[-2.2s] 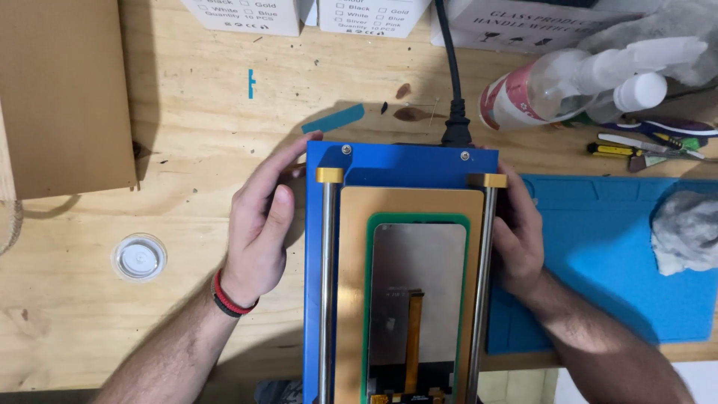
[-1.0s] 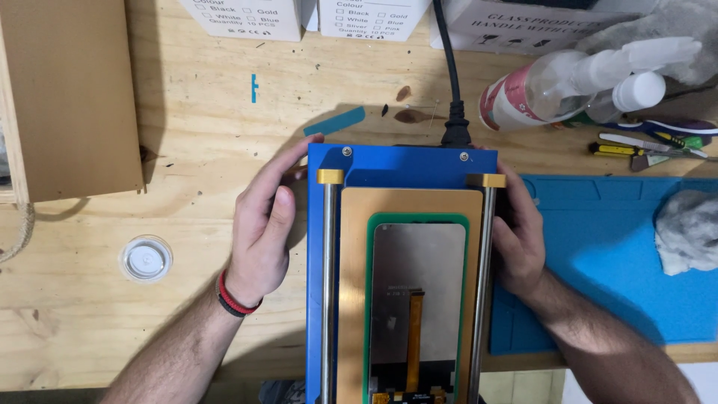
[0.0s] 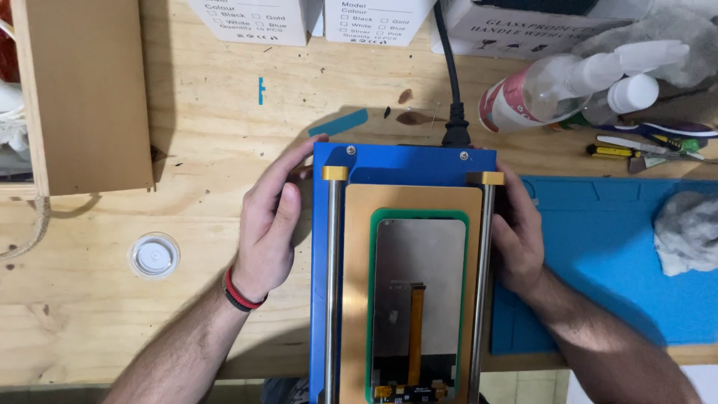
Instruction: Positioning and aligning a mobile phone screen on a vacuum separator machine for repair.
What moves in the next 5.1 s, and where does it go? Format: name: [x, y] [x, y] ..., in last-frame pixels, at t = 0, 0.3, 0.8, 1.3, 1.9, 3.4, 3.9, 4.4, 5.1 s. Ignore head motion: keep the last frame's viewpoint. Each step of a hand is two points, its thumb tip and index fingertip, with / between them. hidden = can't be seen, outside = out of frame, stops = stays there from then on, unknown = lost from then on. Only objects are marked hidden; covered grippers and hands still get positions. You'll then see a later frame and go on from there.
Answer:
left hand: [291, 189]/[316, 139] [292, 188]/[316, 140] [291, 190]/[316, 140] [274, 192]/[318, 140] [312, 189]/[316, 139] [311, 190]/[315, 140] [288, 190]/[298, 136] outside/[405, 279] outside/[405, 287]
right hand: [498, 221]/[490, 161] [496, 221]/[488, 162] [497, 221]/[487, 161] [497, 221]/[477, 170] [497, 222]/[480, 166] [495, 220]/[476, 168] [506, 218]/[497, 155] outside/[438, 279] outside/[444, 313]

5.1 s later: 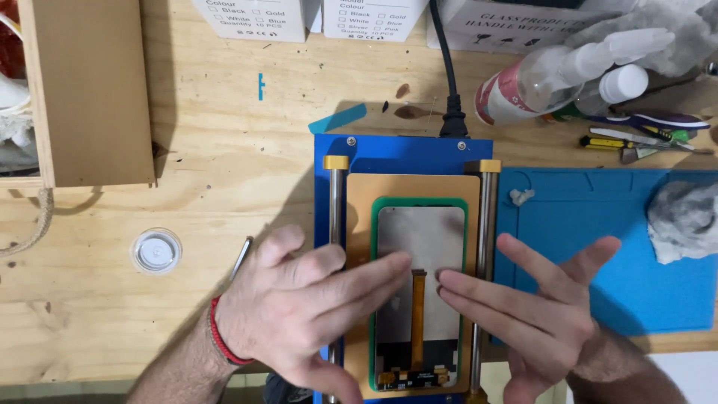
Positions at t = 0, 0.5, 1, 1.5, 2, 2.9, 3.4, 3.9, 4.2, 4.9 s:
left hand: outside/[405, 273] [341, 392]/[391, 312] [338, 398]/[393, 310] outside/[412, 287] outside/[403, 254] [457, 346]/[416, 257] [515, 374]/[450, 226] [515, 373]/[451, 227] [526, 398]/[482, 238] [305, 170]/[315, 115]
right hand: outside/[443, 299] outside/[439, 325] outside/[437, 324] outside/[442, 279] [515, 399]/[433, 254] [576, 215]/[528, 172] [561, 204]/[504, 168] [562, 202]/[505, 166] [566, 203]/[506, 168] [503, 220]/[493, 142]

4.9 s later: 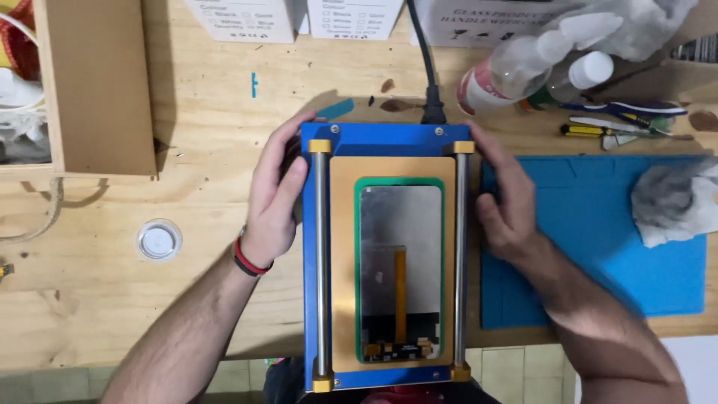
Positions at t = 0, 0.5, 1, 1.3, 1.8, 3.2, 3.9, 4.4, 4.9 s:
small crumpled white wad: [504, 186] [504, 186] [483, 210] [510, 169] [509, 179] stops
right hand: [485, 201]/[475, 130] [516, 169]/[519, 138] [489, 224]/[489, 205] [513, 178]/[515, 164] [568, 159]/[526, 137] [465, 210]/[460, 146] stops

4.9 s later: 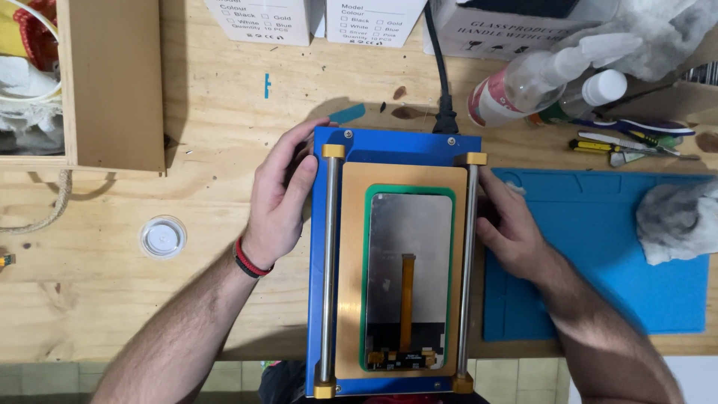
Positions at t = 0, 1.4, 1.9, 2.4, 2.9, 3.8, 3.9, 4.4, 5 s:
right hand: [471, 222]/[465, 157] [467, 224]/[463, 154] [478, 226]/[467, 155] [477, 232]/[456, 163] [477, 233]/[456, 166] [478, 230]/[456, 164] [477, 231]/[457, 164] [477, 232]/[453, 170] [479, 222]/[501, 137]

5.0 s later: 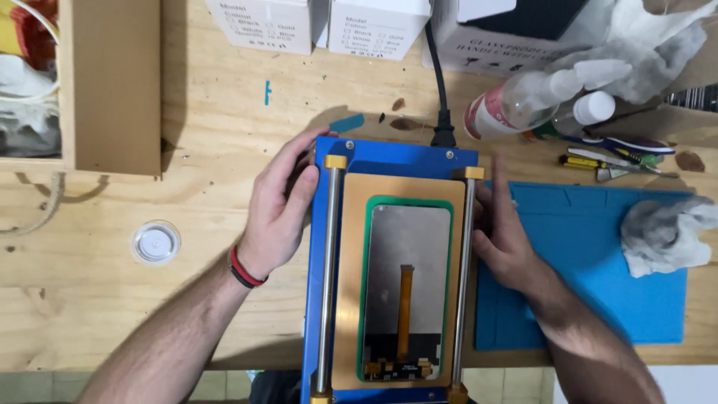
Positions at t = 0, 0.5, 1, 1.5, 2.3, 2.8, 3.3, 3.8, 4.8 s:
right hand: [473, 232]/[495, 150] [472, 230]/[473, 163] [462, 232]/[460, 165] stops

